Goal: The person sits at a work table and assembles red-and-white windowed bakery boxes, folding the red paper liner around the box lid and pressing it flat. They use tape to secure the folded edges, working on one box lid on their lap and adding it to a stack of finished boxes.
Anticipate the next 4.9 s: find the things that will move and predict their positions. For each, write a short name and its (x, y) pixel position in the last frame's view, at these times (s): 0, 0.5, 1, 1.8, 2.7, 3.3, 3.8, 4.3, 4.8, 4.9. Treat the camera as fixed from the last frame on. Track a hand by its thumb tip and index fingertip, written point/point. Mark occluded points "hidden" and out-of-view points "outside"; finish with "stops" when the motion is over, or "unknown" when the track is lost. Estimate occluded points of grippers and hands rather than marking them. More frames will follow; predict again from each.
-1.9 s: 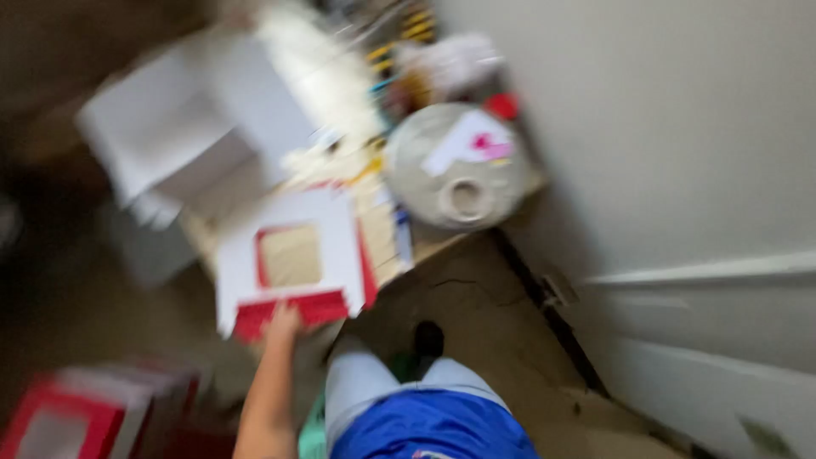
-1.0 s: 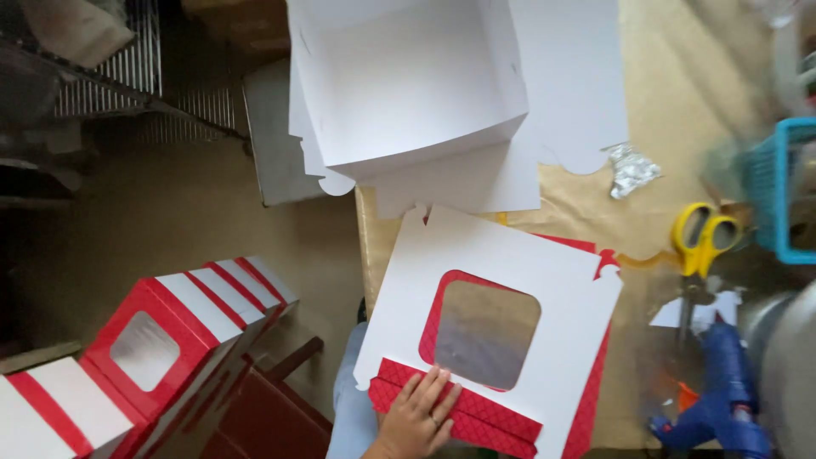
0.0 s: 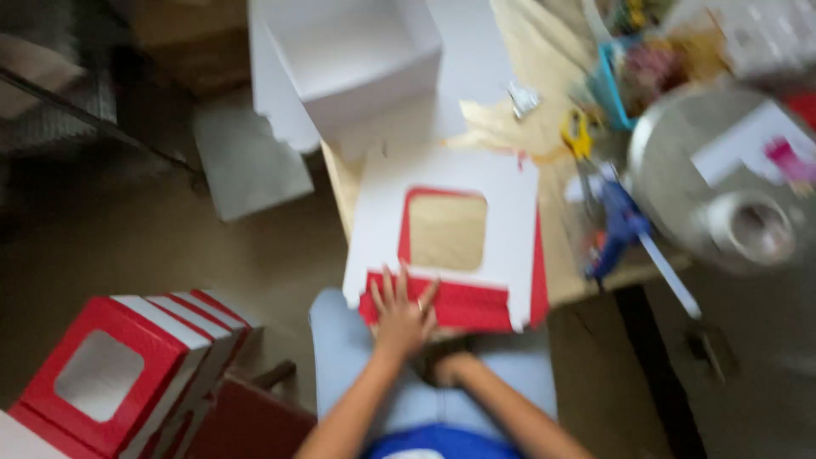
red-and-white windowed box lid: (445, 238) (438, 226) (452, 227) (456, 226) (468, 210) (457, 220) stops
left hand: (435, 311)/(439, 278) (439, 296)/(436, 263) (454, 308)/(458, 275) (433, 273)/(419, 249) (254, 147)/(242, 111) (284, 267)/(260, 197) (438, 328)/(429, 291) (456, 368)/(451, 304) stops
right hand: (409, 365)/(418, 354) (442, 292)/(454, 298) (460, 285)/(468, 284) (472, 284)/(482, 285) (478, 281)/(487, 283) (469, 281)/(478, 283) (469, 282)/(478, 285) (472, 286)/(479, 290) stops

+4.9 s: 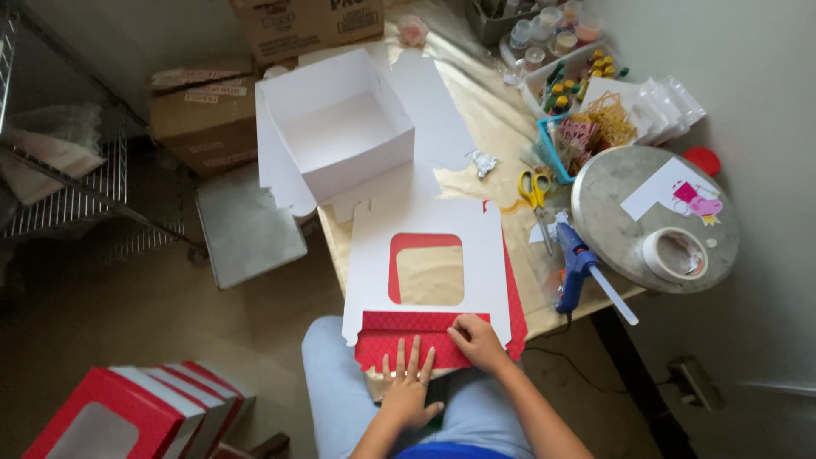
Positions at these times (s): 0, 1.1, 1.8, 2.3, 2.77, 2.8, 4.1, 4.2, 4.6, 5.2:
left hand: (441, 410)/(431, 347) (434, 402)/(431, 346) (434, 380)/(428, 341) (424, 360)/(415, 321) (423, 359)/(414, 320) (423, 358)/(414, 319) (420, 345)/(422, 317) (420, 339)/(423, 316) (428, 315)/(401, 281) (401, 334)/(398, 304)
right hand: (451, 329)/(457, 331) (449, 331)/(455, 332) (454, 320)/(458, 326) (438, 323)/(444, 326) (439, 324)/(446, 328) (439, 324)/(446, 327) (457, 323)/(472, 321) (455, 324)/(469, 321) (457, 325)/(468, 322) (453, 318)/(466, 315)

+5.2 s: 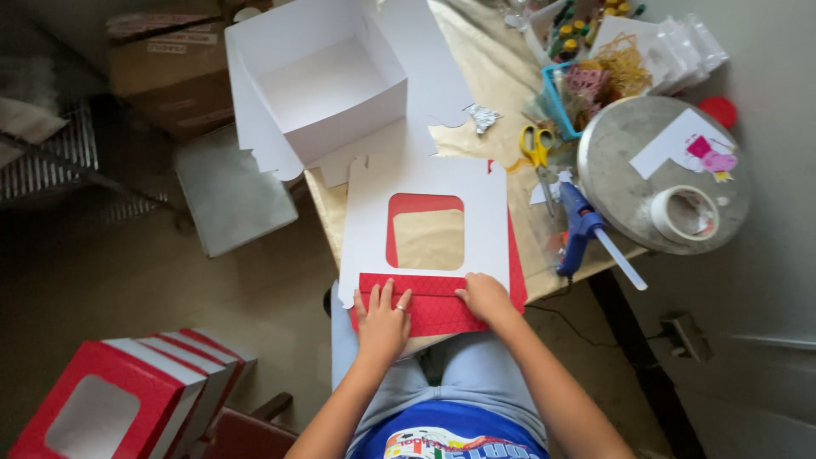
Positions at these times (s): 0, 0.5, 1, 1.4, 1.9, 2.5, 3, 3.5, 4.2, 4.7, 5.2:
left hand: (405, 310)/(401, 280) (403, 323)/(409, 292) (401, 328)/(407, 295) (405, 329)/(404, 290) (399, 323)/(407, 301) (398, 317)/(414, 291) (419, 314)/(423, 293) (423, 305)/(441, 287) (421, 338)/(420, 300) (412, 332)/(425, 305) (426, 353)/(429, 306)
right hand: (457, 291)/(470, 287) (448, 296)/(468, 291) (446, 295)/(469, 293) (424, 294)/(442, 289) (421, 300)/(436, 294) (446, 289)/(451, 289) (443, 300)/(451, 290) (445, 290)/(455, 285) (435, 299)/(446, 299) (437, 311)/(450, 298) (434, 302)/(445, 295)

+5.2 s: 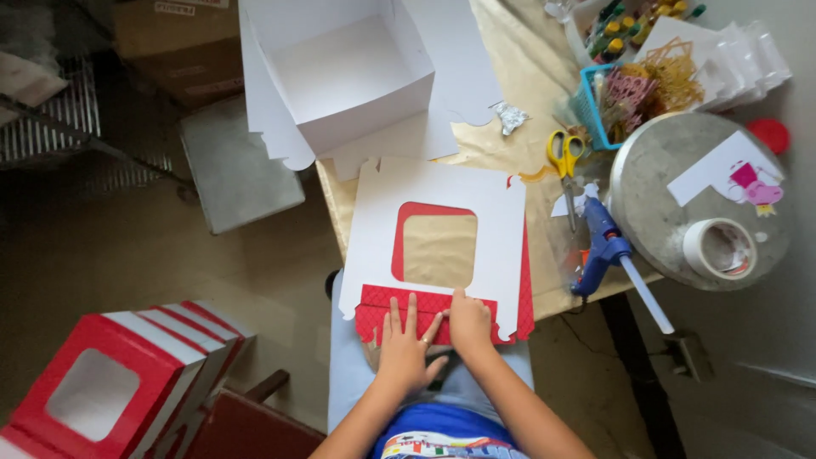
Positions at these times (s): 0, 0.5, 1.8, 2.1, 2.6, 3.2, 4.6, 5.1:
red-and-white windowed box lid: (433, 249) (434, 253) (425, 287) (442, 252) (441, 248) (441, 266) (432, 367) (442, 328)
left hand: (434, 362)/(441, 313) (437, 339)/(439, 317) (395, 370)/(401, 358) (405, 331)/(408, 326) (419, 351)/(412, 313) (398, 345)/(411, 336) (423, 299)/(410, 291) (426, 292)/(416, 253)
right hand: (446, 305)/(458, 299) (454, 319)/(468, 313) (467, 370)/(459, 355) (474, 331)/(471, 326) (452, 352)/(461, 312) (484, 347)/(468, 336) (498, 368)/(522, 300) (495, 295)/(504, 258)

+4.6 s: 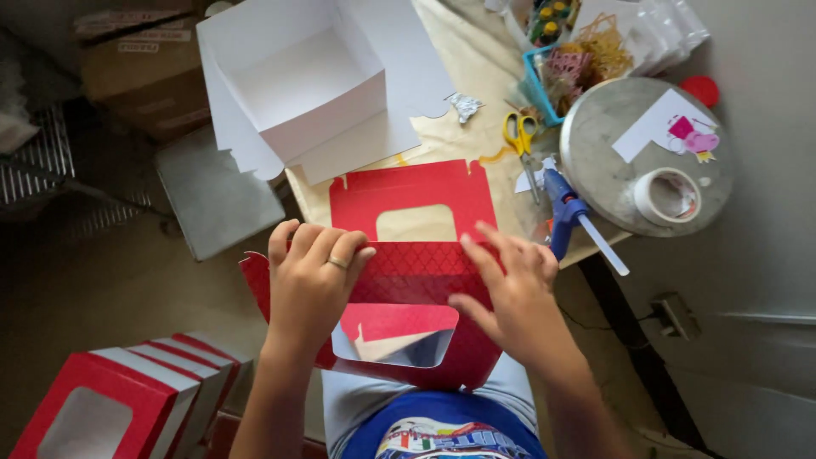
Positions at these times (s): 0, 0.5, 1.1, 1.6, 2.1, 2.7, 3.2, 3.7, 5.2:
red-and-white windowed box lid: (389, 312) (400, 284) (400, 225) (442, 215) (425, 246) (391, 255) (388, 254) (387, 251) (421, 242)
roll of white tape: (667, 198) (667, 198) (667, 198) (667, 198) (669, 200) (595, 343) (471, 300) (467, 288) (492, 294)
left hand: (374, 251)/(360, 244) (384, 255)/(368, 217) (406, 306)/(398, 290) (422, 314)/(423, 279) (401, 315)/(409, 302) (414, 302)/(401, 299) (413, 297)/(393, 270) (414, 296)/(393, 268) (431, 280)/(424, 254)
right hand: (453, 311)/(465, 244) (445, 248)/(447, 212) (485, 296)/(462, 284) (476, 308)/(469, 291) (682, 209)/(693, 200) (600, 342)/(611, 346) (458, 309)/(470, 306) (455, 293)/(461, 283) (476, 300)/(484, 291)

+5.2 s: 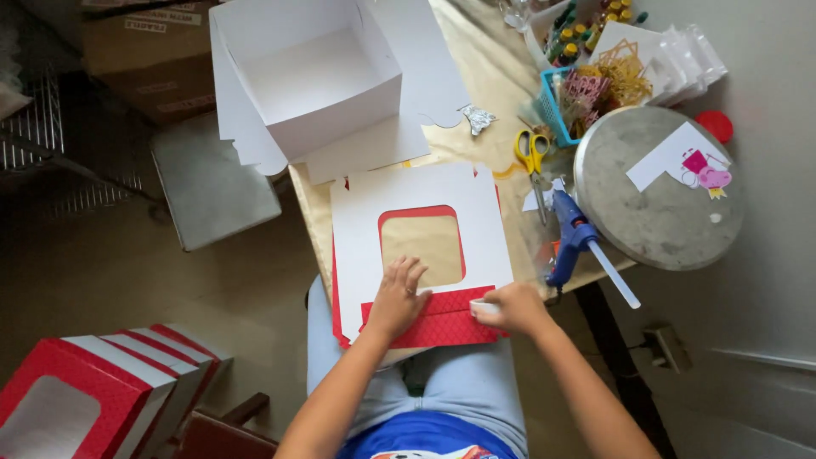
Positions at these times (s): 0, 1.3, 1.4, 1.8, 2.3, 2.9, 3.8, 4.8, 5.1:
roll of white tape: (488, 310) (467, 306) (460, 306) (444, 313) (420, 312) (384, 323) (445, 309) (451, 313) (455, 310)
left hand: (428, 291)/(423, 265) (371, 312)/(301, 287) (371, 312)/(302, 286) (371, 315)/(306, 284) (371, 317)/(311, 285) (353, 314)/(338, 290) (359, 307)/(314, 278) (365, 314)/(311, 280) (365, 312)/(312, 279)
right hand: (473, 314)/(481, 306) (453, 307)/(468, 304) (448, 308)/(460, 307) (430, 314)/(442, 314) (388, 317)/(401, 315) (345, 321)/(360, 326) (408, 305)/(421, 313) (415, 303)/(426, 314) (429, 298)/(441, 309)

